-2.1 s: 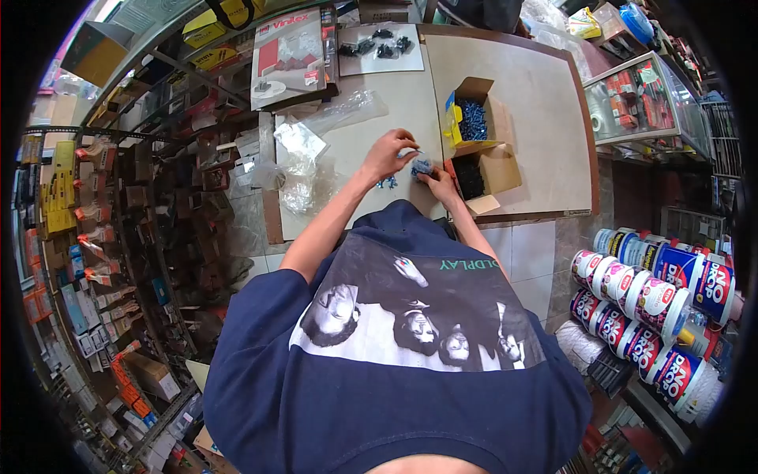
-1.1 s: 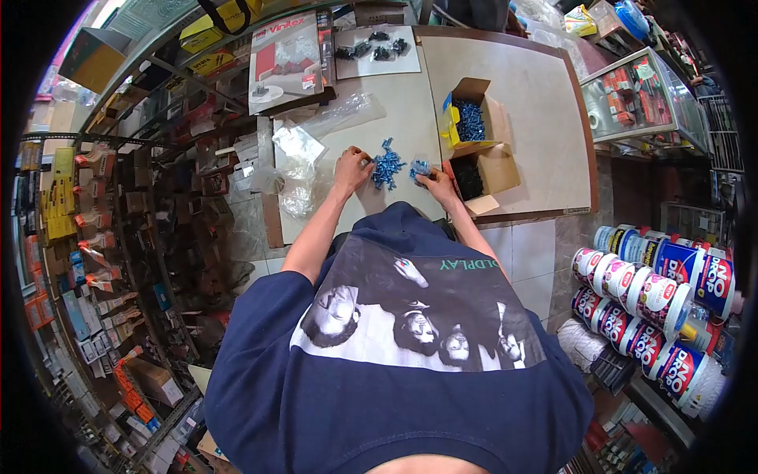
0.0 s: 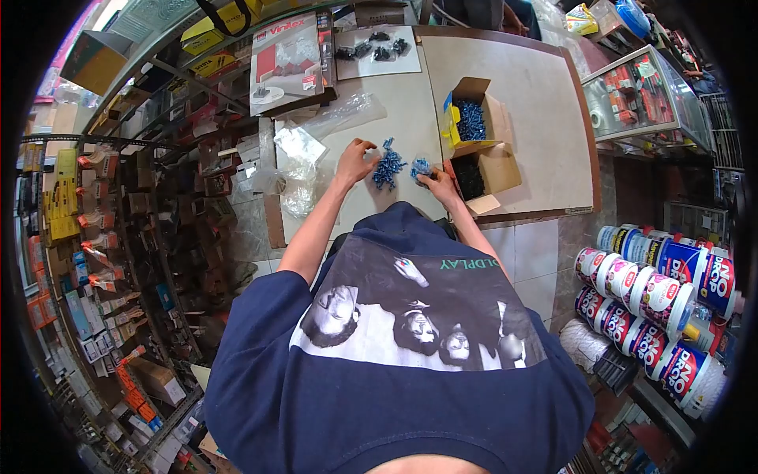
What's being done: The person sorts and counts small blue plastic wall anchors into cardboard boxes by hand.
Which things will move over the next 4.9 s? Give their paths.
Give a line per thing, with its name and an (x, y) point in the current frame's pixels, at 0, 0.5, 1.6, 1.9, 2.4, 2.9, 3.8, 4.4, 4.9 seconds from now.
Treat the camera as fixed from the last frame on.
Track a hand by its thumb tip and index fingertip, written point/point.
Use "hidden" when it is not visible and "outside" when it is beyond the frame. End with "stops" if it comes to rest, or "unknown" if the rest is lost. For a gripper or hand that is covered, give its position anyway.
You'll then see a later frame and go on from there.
left hand: (380, 158)/(376, 149) (376, 162)/(371, 157) (379, 174)/(374, 164) (378, 179)/(372, 171) (371, 178)/(367, 173) (427, 164)/(426, 155) (372, 173)/(369, 169) (423, 167)/(418, 152) (408, 163)/(405, 168)

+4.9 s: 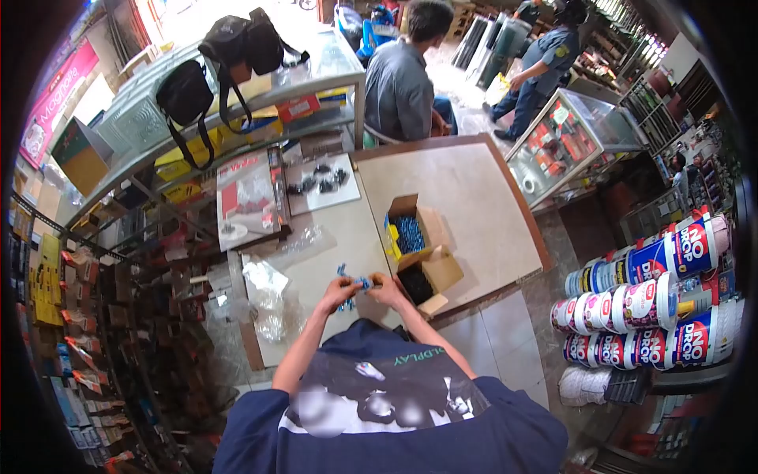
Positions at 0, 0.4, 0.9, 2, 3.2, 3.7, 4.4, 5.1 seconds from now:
left hand: (361, 284)/(359, 288) (365, 290)/(354, 288) (363, 291)/(352, 282) (361, 289)/(355, 283) (351, 288)/(350, 281) (349, 289)/(349, 281) (365, 306)/(363, 286) (384, 298)/(376, 283)
right hand: (365, 291)/(367, 278) (367, 294)/(368, 288) (369, 290)/(372, 286) (370, 292)/(375, 289) (366, 288)/(369, 286) (373, 292)/(378, 292) (366, 254)/(376, 259) (384, 244)/(375, 233)

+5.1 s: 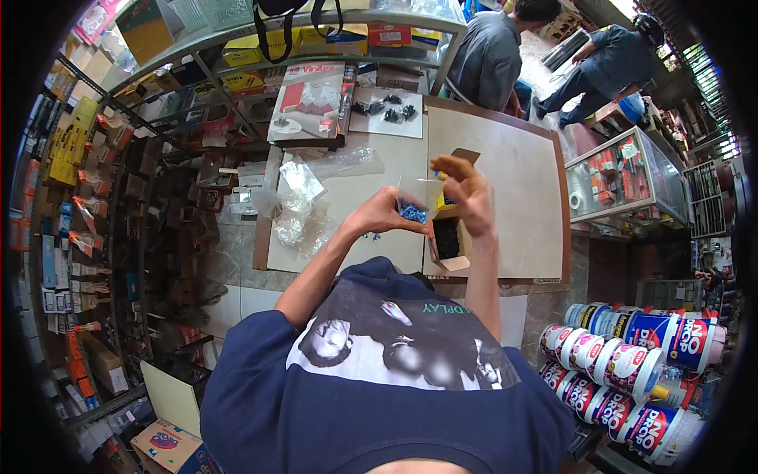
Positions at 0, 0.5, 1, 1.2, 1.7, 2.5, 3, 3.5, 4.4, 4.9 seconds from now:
small clear bag of blue anchors: (413, 211) (421, 203) (415, 199) (411, 193) (409, 188) (413, 181) (420, 172) (413, 172) (393, 160) (379, 141)
left hand: (424, 229)/(420, 213) (432, 222)/(432, 206) (423, 217)/(423, 202) (420, 212)/(422, 195) (419, 209)/(423, 187) (418, 199)/(417, 183) (420, 189)/(417, 165) (417, 192)/(403, 155) (382, 168)/(379, 155) (373, 157)/(360, 140)
right hand: (449, 173)/(442, 161) (445, 176)/(436, 166) (441, 169)/(426, 164) (420, 182)/(416, 160) (421, 173)/(411, 168) (413, 189)/(413, 163) (417, 187)/(420, 157) (419, 180)/(420, 161) (393, 169)/(402, 154) (378, 150)/(390, 136)

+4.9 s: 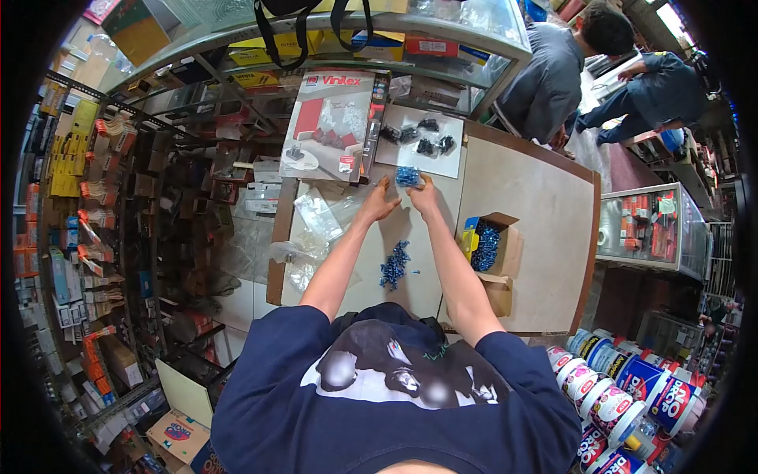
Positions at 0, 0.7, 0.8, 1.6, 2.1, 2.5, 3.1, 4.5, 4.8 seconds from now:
yellow and blue cardboard box of blue anchors: (487, 246) (487, 246) (487, 246) (487, 246) (487, 246) (487, 246) (487, 246) (472, 241) (467, 245)
orange and brown cardboard box of black screws: (489, 296) (489, 296) (489, 296) (469, 303) (468, 307) (466, 297) (475, 302) stops
left hand: (400, 199)/(387, 175) (389, 228)/(383, 193) (388, 228)/(384, 193) (391, 279)/(393, 245) (387, 285)/(390, 246) (386, 285)/(390, 247) (386, 286)/(390, 248) (389, 285)/(390, 250) (401, 270)/(389, 239)
right hand: (407, 189)/(421, 172) (388, 212)/(399, 185) (396, 220)/(408, 197) (464, 279)/(484, 268) (486, 277)/(512, 277) (474, 300)/(480, 298) (502, 294)/(511, 290) (491, 247)/(488, 244) (485, 248)/(487, 245)

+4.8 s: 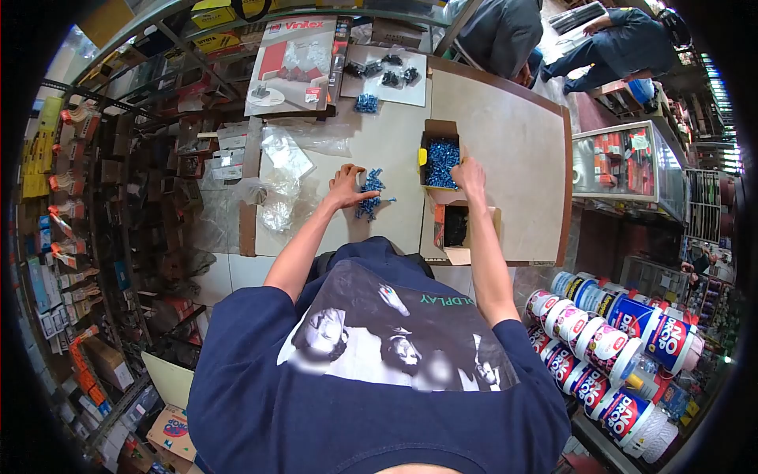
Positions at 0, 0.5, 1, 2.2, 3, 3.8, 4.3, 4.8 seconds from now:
yellow and blue cardboard box of blue anchors: (442, 162) (433, 161) (425, 161) (420, 152) (417, 157) (411, 158) (407, 155) (405, 157)
left hand: (377, 198)/(361, 170) (375, 198)/(363, 170) (375, 198)/(364, 170) (416, 189)/(397, 134) (411, 190)/(391, 134) (400, 197)/(391, 133) stops
right hand: (460, 167)/(462, 166) (439, 167)/(461, 142) (425, 167)/(448, 139) (405, 171)/(432, 137) (426, 148)/(428, 155) (422, 149)/(421, 147) (416, 147)/(421, 143) (411, 149)/(417, 145)

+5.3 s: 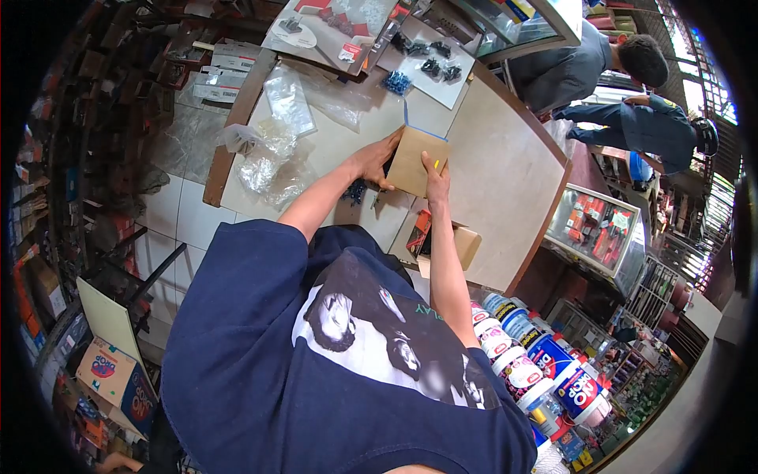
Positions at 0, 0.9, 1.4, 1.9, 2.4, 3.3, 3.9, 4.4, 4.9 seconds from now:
yellow and blue cardboard box of blue anchors: (417, 162) (414, 161) (412, 159) (411, 158) (409, 157) (406, 156) (404, 155) (402, 154) (399, 153)
left hand: (390, 194)/(411, 128) (390, 192)/(407, 130) (388, 191)/(402, 130) (388, 190)/(402, 133) (385, 191)/(403, 136) (386, 191)/(403, 140) (384, 191)/(401, 141) (382, 190)/(401, 145) (380, 189)/(396, 145)
right hand: (425, 154)/(432, 148) (420, 152)/(429, 146) (415, 151)/(436, 143) (415, 150)/(440, 143) (410, 149)/(442, 144) (406, 147)/(443, 141) (402, 145)/(441, 141) (399, 143)/(440, 139) (395, 142)/(436, 136)

